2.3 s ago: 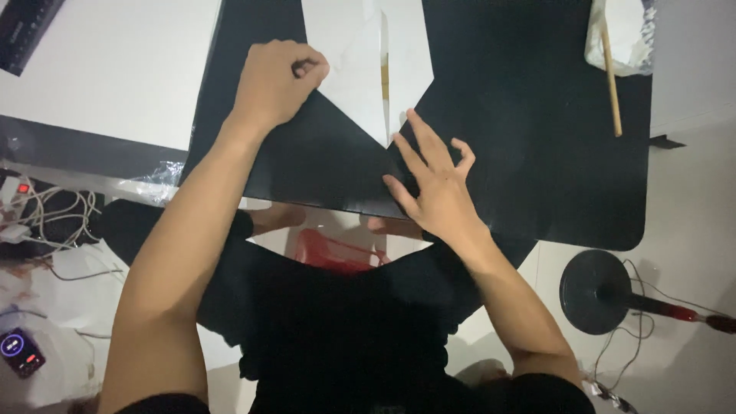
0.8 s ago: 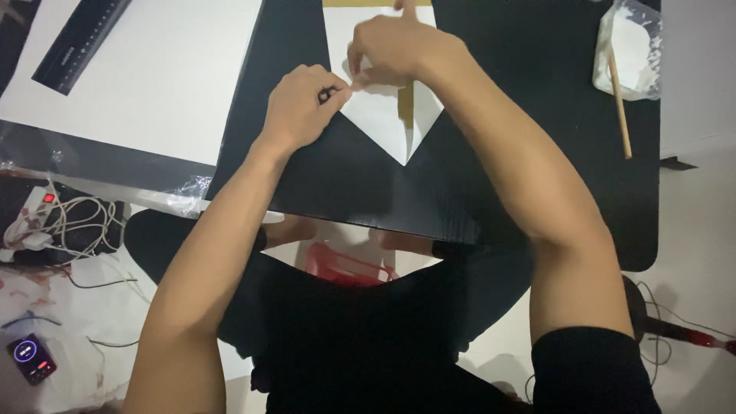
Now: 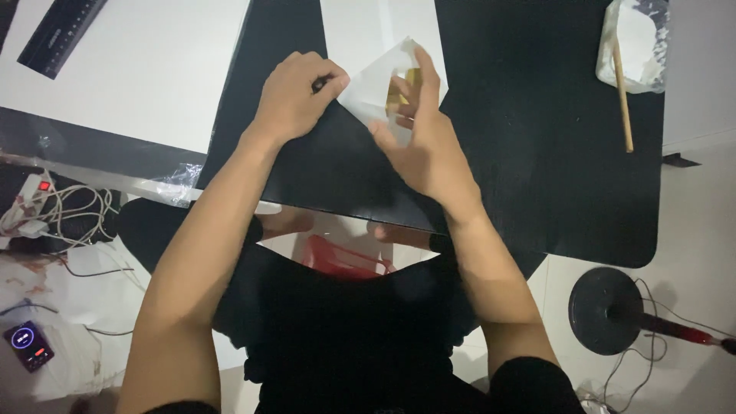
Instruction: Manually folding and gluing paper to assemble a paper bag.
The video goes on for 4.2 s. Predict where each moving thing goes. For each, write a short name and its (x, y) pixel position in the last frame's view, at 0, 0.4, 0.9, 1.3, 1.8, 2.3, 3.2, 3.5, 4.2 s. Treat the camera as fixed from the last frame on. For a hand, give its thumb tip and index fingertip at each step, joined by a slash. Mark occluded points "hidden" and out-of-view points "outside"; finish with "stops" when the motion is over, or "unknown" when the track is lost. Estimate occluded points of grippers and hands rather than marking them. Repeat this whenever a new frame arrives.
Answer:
left hand: (341, 75)/(343, 87) (343, 78)/(345, 84) (344, 77)/(347, 86) (345, 77)/(347, 88) (346, 80)/(346, 88) (341, 77)/(338, 91) (341, 76)/(340, 84) (339, 76)/(338, 83) (338, 66)/(336, 72)
right hand: (366, 128)/(414, 50) (357, 108)/(428, 40) (359, 105)/(429, 36) (353, 108)/(422, 38) (364, 105)/(428, 36) (365, 60)/(354, 40) (375, 48)/(376, 43) unknown

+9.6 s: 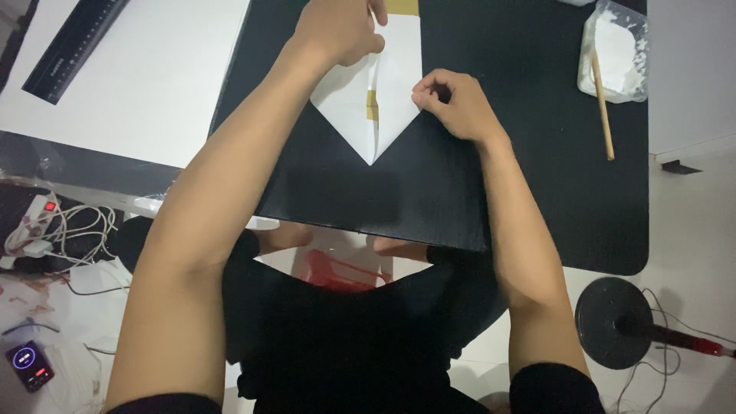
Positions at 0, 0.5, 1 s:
left hand: (383, 43)/(380, 29) (367, 30)/(357, 29) (328, 83)/(318, 93)

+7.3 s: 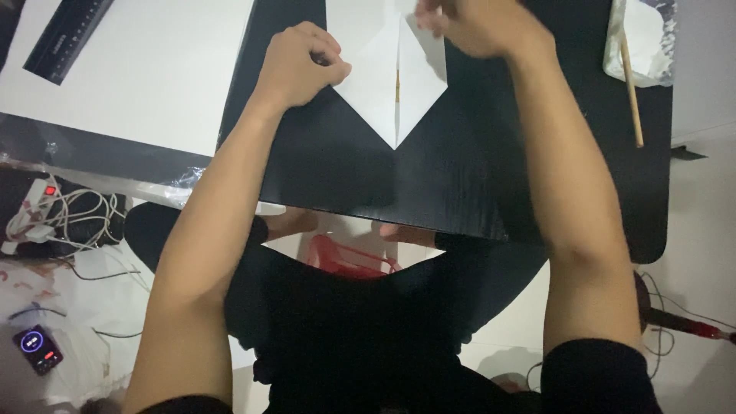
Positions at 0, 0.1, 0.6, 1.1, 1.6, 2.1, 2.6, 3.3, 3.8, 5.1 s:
left hand: (346, 66)/(339, 75) (344, 66)/(340, 69) (342, 66)/(342, 70) (369, 141)/(376, 146) (355, 107)/(365, 89) (353, 71)/(355, 57) (353, 70)/(354, 58) (363, 59)/(360, 58) (370, 43)/(369, 47) (416, 35)/(416, 43)
right hand: (426, 33)/(424, 29) (429, 54)/(428, 37) (436, 89)/(430, 75) (436, 91)/(428, 76) (439, 95)/(429, 79) (444, 107)/(434, 88) (424, 154)/(398, 141) (421, 55)/(424, 48) (419, 49)/(420, 52) (415, 50)/(416, 53)

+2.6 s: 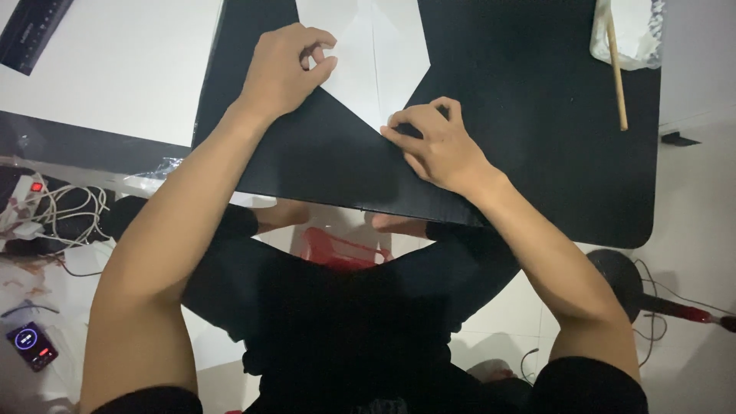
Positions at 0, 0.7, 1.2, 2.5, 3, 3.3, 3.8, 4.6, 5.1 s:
white folded paper bag: (368, 46) (372, 40) (370, 36) (373, 53) (375, 54) (376, 59) (370, 44) stops
left hand: (333, 58)/(334, 45) (343, 46)/(341, 45) (350, 29)/(349, 34) (395, 20)/(396, 29) (396, 14)/(395, 41) (392, 36)/(392, 14) (352, 33)/(347, 35) (375, 9)/(377, 10) (380, 8)/(377, 14)
right hand: (407, 143)/(380, 130) (403, 41)/(406, 34) (401, 34)/(402, 39) (396, 36)/(398, 40) stops

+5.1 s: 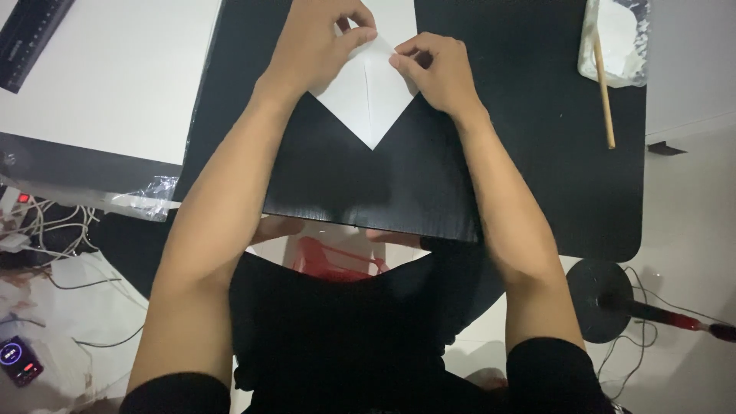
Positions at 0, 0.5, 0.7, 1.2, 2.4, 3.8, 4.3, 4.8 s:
white folded paper bag: (365, 60) (365, 61) (365, 62) (366, 62) (367, 65) (374, 74) (373, 74) (370, 62)
wooden glue stick: (604, 90) (604, 90) (604, 90) (604, 90) (604, 90) hidden hidden (707, 43)
left hand: (373, 28)/(371, 33) (340, 53)/(341, 53) (343, 53)/(343, 52) (341, 72)/(345, 70) (336, 58)/(335, 58) (339, 54)/(344, 52) stops
right hand: (391, 58)/(393, 58) (398, 56)/(393, 52) (397, 56)/(391, 52) (396, 72)/(388, 69) (635, 80)/(628, 49) unknown

